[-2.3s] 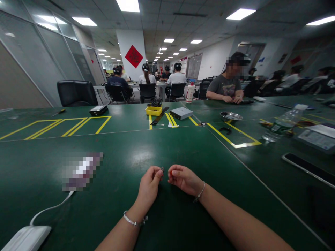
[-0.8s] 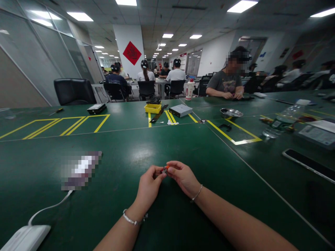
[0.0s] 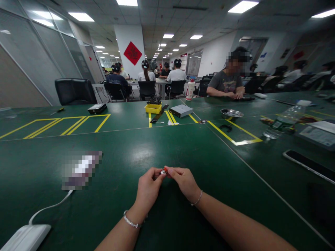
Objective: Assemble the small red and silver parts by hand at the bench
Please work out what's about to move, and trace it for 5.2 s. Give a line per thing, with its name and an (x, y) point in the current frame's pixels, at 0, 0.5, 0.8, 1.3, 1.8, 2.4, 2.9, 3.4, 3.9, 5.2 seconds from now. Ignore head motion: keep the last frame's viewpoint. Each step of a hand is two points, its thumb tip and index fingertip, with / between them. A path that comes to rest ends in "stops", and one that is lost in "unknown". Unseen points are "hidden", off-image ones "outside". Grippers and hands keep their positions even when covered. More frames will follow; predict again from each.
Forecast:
small silver metal part: (163, 172) (162, 172) (162, 172) (201, 151) (233, 153) (234, 156) hidden hidden hidden (163, 171)
small red plastic part: (166, 169) (166, 170) (165, 170) (202, 148) (214, 151) (233, 156) hidden hidden hidden hidden
left hand: (164, 174)/(164, 173) (164, 174)/(164, 173) (164, 174)/(163, 174) (163, 174)/(161, 166) (162, 174)/(164, 170) (162, 176)/(164, 168) (164, 177)/(164, 169) (164, 177)/(166, 171) (164, 177)/(166, 171) (164, 175)/(163, 170)
right hand: (169, 170)/(164, 168) (169, 171)/(164, 170) (168, 172)/(164, 171) (203, 151)/(201, 150) (235, 153)/(231, 153) (172, 178)/(168, 163) (220, 152)/(228, 148) (235, 154)/(236, 155) (233, 155)/(234, 156) (228, 156)/(227, 155)

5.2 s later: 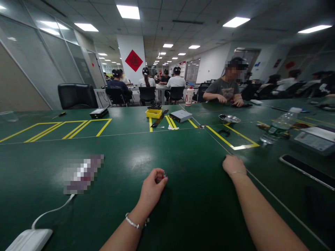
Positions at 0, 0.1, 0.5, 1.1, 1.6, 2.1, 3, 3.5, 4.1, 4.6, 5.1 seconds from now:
small silver metal part: (164, 175) (164, 174) (164, 174) (168, 178) (166, 176) (166, 173) (166, 179) (166, 180) (163, 172) (166, 182) (167, 176)
small red plastic part: hidden hidden (202, 157) (173, 175) (175, 175) (175, 173) (174, 174) (174, 173) (174, 176) (175, 175) (176, 173)
left hand: (166, 178)/(164, 173) (165, 178)/(164, 173) (163, 175)/(166, 170) (168, 181)/(170, 177) (167, 180)/(166, 175) (164, 177)/(163, 169) (166, 183)/(165, 169) (166, 184)/(167, 174) (162, 175)/(164, 169) (167, 185)/(170, 180) (166, 179)/(169, 173)
right hand: (227, 160)/(226, 159) (229, 160)/(227, 161) (203, 158)/(200, 157) (174, 175)/(173, 172) (175, 176)/(174, 172) (176, 172)/(175, 172) (175, 176)/(174, 172) (175, 173)/(173, 174) (174, 177)/(174, 178) (176, 178)/(177, 173) (175, 171)/(175, 173)

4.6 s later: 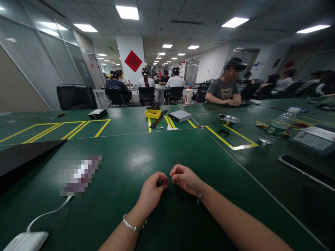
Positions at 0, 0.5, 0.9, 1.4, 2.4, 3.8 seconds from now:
small silver metal part: (164, 183) (165, 177) (159, 173) (167, 178) (165, 175) (163, 177)
left hand: (165, 186)/(168, 181) (164, 180)/(167, 174) (160, 175)/(161, 169) (166, 182)/(169, 175) (164, 176)/(166, 173) (164, 179)/(164, 177)
right hand: (173, 178)/(175, 174) (173, 172)/(172, 174) (173, 175)/(171, 176) (173, 179)/(173, 174) (175, 174)/(173, 171) (170, 172)/(166, 175)

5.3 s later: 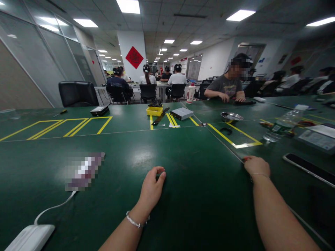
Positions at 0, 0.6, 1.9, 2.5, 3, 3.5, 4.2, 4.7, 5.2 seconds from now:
small silver metal part: hidden (249, 162) hidden (191, 163) (167, 175) (169, 178) (166, 173) (169, 181) (169, 178)
small red plastic part: (244, 160) (247, 162) (247, 162) (247, 162) (247, 162) (220, 166) (175, 173) stops
left hand: (164, 173)/(164, 170) (166, 179)/(167, 170) (169, 183)/(172, 178) (171, 184)/(171, 173) (165, 176)/(167, 171) (168, 179)/(171, 176) (163, 172)/(167, 176) (170, 183)/(172, 179) (170, 179)/(171, 178)
right hand: (248, 162)/(243, 159) (176, 174)/(173, 162) unknown

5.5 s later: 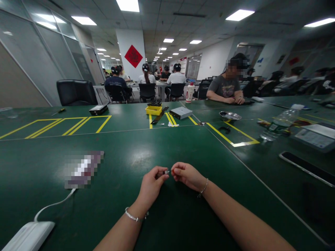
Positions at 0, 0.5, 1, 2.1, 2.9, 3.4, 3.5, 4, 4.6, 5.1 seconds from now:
small silver metal part: (166, 172) (167, 173) (168, 178) (165, 169) (169, 179) (167, 170) (167, 171) (168, 175) (167, 172) (166, 172)
left hand: (167, 176)/(167, 171) (166, 176)/(167, 173) (165, 180)/(168, 177) (164, 171)/(168, 174) (166, 181)/(168, 179) (165, 172)/(166, 178) (165, 171)/(166, 180) (168, 175)/(164, 181) (167, 174)/(165, 178) (167, 176)/(165, 175)
right hand: (174, 170)/(173, 171) (174, 173)/(173, 177) (176, 169)/(174, 167) (174, 177)/(173, 172) (175, 173)/(173, 168) (175, 178)/(174, 172) (175, 180)/(174, 174) (175, 170)/(173, 169) (174, 178)/(173, 174) (175, 173)/(174, 172)

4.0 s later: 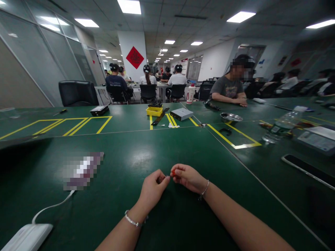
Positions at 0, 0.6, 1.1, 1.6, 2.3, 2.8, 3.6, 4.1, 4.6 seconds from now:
left hand: (168, 177)/(164, 184) (168, 177)/(166, 181) (167, 178)/(165, 178) (166, 176)/(166, 176) (169, 180)/(168, 178) (168, 178)/(169, 175) (167, 178)/(167, 174) (163, 172)/(166, 179) (167, 175)/(167, 174)
right hand: (175, 172)/(173, 172) (175, 181)/(174, 176) (175, 175)/(174, 174) (175, 172)/(174, 173) (176, 178)/(175, 173) (175, 172)/(174, 174) (176, 172)/(174, 175) (175, 176)/(173, 177) (175, 174)/(171, 172)

